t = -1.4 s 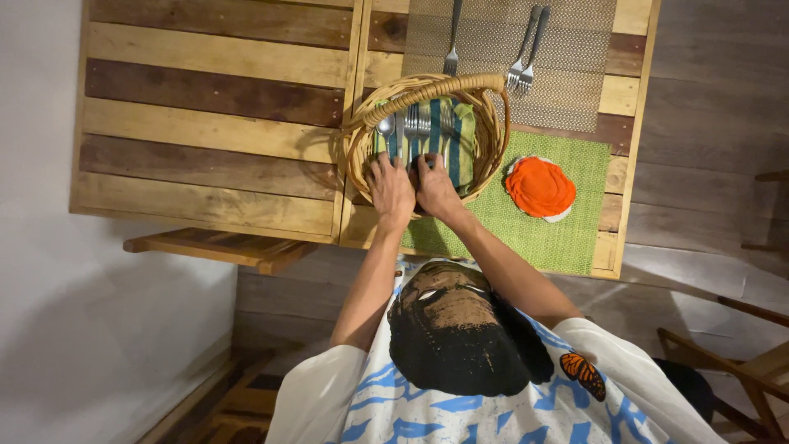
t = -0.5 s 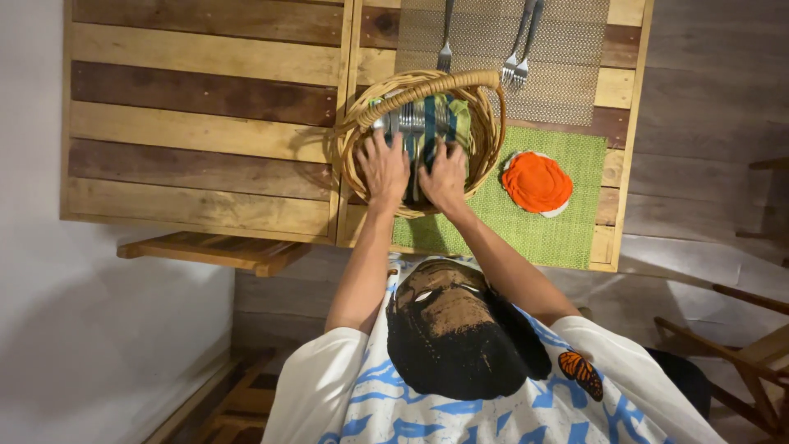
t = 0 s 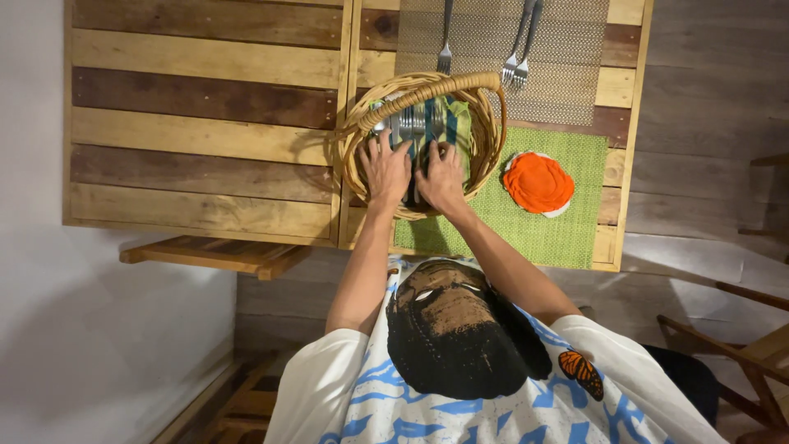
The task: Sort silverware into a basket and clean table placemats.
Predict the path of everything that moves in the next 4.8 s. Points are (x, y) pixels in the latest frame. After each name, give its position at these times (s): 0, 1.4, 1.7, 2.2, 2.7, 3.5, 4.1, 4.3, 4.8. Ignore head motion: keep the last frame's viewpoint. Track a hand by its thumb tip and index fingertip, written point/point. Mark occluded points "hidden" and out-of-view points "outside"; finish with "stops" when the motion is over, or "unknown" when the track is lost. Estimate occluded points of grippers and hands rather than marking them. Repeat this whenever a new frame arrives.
silver fork: (528, 47) (528, 47) (528, 47) (528, 47) (528, 47) (528, 47) (530, 47) (548, 72) (546, 151)
left hand: (406, 158)/(409, 144) (414, 165)/(421, 137) (427, 181)/(427, 163) (449, 227)/(450, 216) (444, 220)/(440, 203) (524, 111)/(519, 94) (536, 92)/(527, 87) (560, 125)/(548, 107) (582, 170)/(548, 131)
right hand: (418, 173)/(436, 141) (418, 170)/(430, 139) (435, 191)/(437, 155) (473, 201)/(483, 174) (469, 205)/(472, 171) (533, 116)/(537, 90) (529, 97)/(538, 77) (559, 111)/(574, 71) (553, 163)/(551, 151)

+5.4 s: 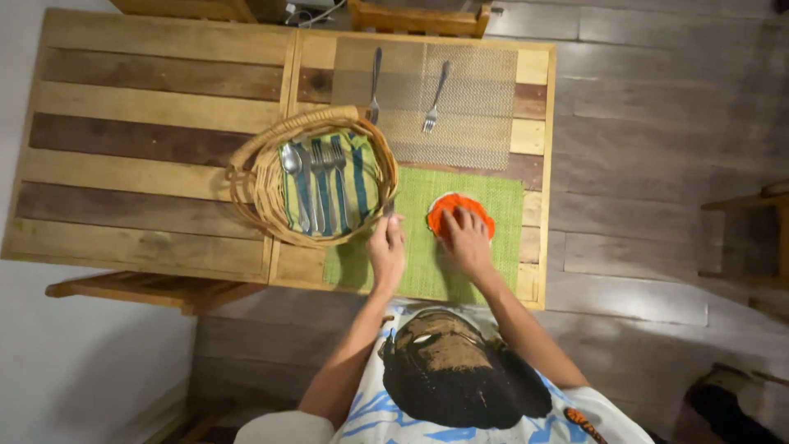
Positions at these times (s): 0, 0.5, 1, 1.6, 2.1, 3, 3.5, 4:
silver fork: (390, 215) (416, 208) (441, 205) (425, 195) (424, 199) (440, 209) (422, 227) (367, 217)
orange and white cloth: (460, 217) (446, 223) (453, 228) (447, 228) (462, 194) (461, 189) (445, 193) (445, 222)
left hand: (394, 221)/(403, 221) (420, 213)/(422, 210) (439, 209)/(443, 200) (407, 181)/(415, 186) (422, 203)/(431, 205) (435, 217)/(443, 214) (414, 238)/(421, 241) (369, 220)/(363, 198)
right hand: (439, 238)/(447, 208) (446, 214)/(443, 206) (453, 215)/(439, 217) (449, 223)/(451, 224) (491, 199)/(466, 190) (467, 188)/(460, 176) (449, 180)/(437, 187) (390, 225)/(388, 204)

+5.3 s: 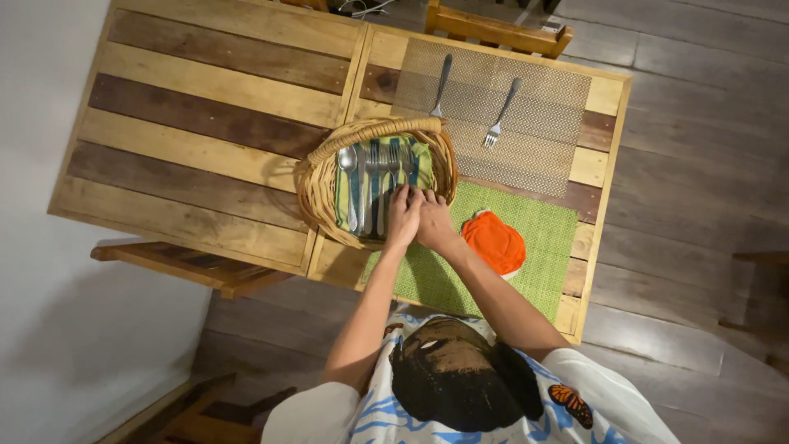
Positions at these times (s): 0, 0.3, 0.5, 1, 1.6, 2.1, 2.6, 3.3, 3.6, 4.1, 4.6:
silver fork: (502, 113) (502, 113) (502, 113) (502, 113) (502, 113) (502, 113) (505, 114) (525, 158) (506, 205) (466, 245) (459, 247)
left hand: (419, 192)/(408, 183) (411, 195)/(401, 193) (408, 196)/(403, 196) (404, 194)/(404, 196) (425, 208)/(426, 205) (499, 167)/(496, 156) (510, 148)/(502, 139) (503, 194)/(508, 171) (505, 229)/(510, 212) (467, 241)/(477, 239) (457, 235)/(464, 235)
right hand: (410, 224)/(407, 193) (410, 225)/(405, 193) (409, 228)/(407, 201) (409, 230)/(405, 202) (446, 206)/(446, 201) (497, 181)/(505, 152) (502, 173)/(513, 152) (527, 193)/(545, 163) (519, 214)/(519, 208) (470, 265)/(465, 252) (499, 252)/(507, 246)

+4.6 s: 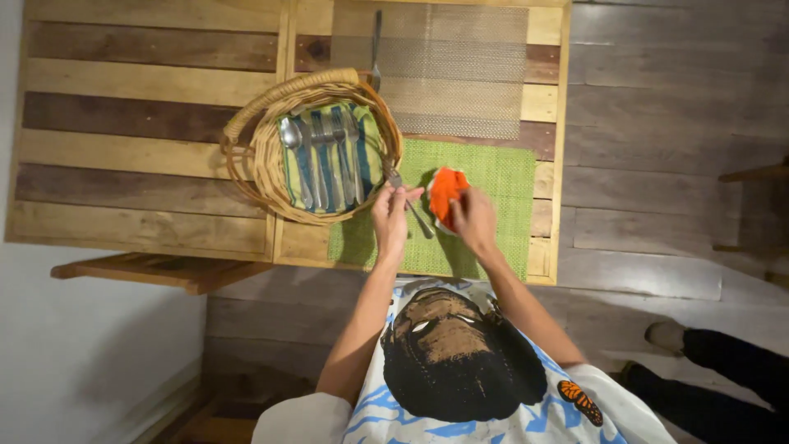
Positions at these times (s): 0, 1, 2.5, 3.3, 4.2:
silver fork: (407, 201) (356, 188) (360, 143) (364, 143) (363, 135)
orange and white cloth: (448, 197) (430, 225) (439, 198) stops
left hand: (399, 188)/(409, 188) (342, 170)/(347, 159) (357, 148)/(348, 135) (362, 153)/(360, 146) (375, 152)/(365, 139)
right hand: (453, 202)/(460, 195) (437, 215)/(433, 215) (374, 168)/(365, 142) (368, 125)/(368, 92) (361, 143)/(365, 127)

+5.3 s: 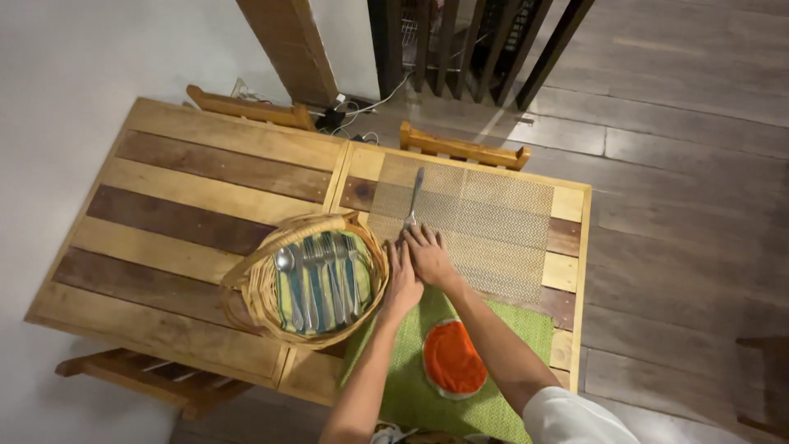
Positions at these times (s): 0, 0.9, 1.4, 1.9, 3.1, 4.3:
silver fork: (413, 205) (450, 322) (422, 329) (430, 363) (404, 351) (436, 353)
orange and white cloth: (455, 359) (455, 359) (450, 356) (432, 350) (427, 376) (434, 346)
left hand: (418, 275)/(403, 239) (435, 317)/(434, 306) (424, 331)/(430, 321) (434, 365)/(428, 354) (387, 328)/(395, 316) (427, 370)/(425, 355)
right hand: (408, 255)/(404, 230) (474, 327)/(468, 317) (458, 360)/(464, 344) (437, 343)/(429, 333) (423, 367)/(423, 370) (441, 340)/(435, 327)

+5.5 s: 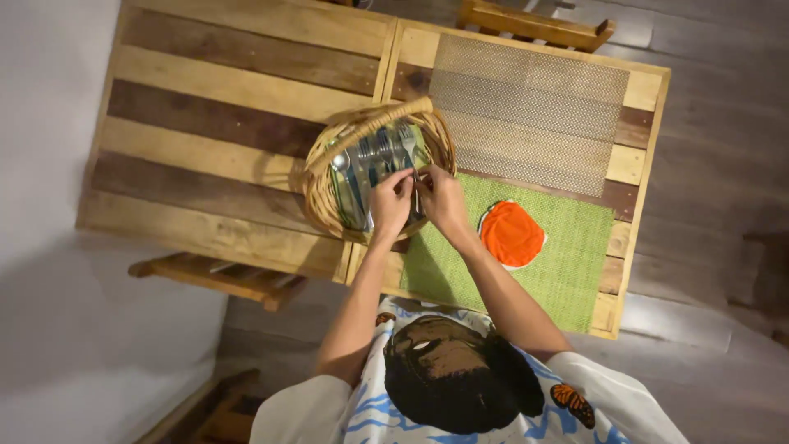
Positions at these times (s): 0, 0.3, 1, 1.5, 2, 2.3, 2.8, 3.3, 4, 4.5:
left hand: (411, 178)/(411, 170) (403, 192)/(417, 168) (384, 195)/(387, 162) (370, 207)/(364, 162) (369, 210)/(363, 172) (369, 216)/(362, 173) (361, 210)/(362, 172) (368, 215)/(369, 179) (372, 204)/(366, 179) (378, 211)/(379, 186)
right hand: (420, 182)/(421, 171) (427, 169)/(430, 163) (411, 171)/(416, 163) (388, 186)/(395, 179) (388, 186)/(393, 179) (388, 185)/(392, 180) (388, 185)/(390, 179) (388, 181)/(390, 175) (399, 175)/(403, 170) (405, 170)/(410, 171)

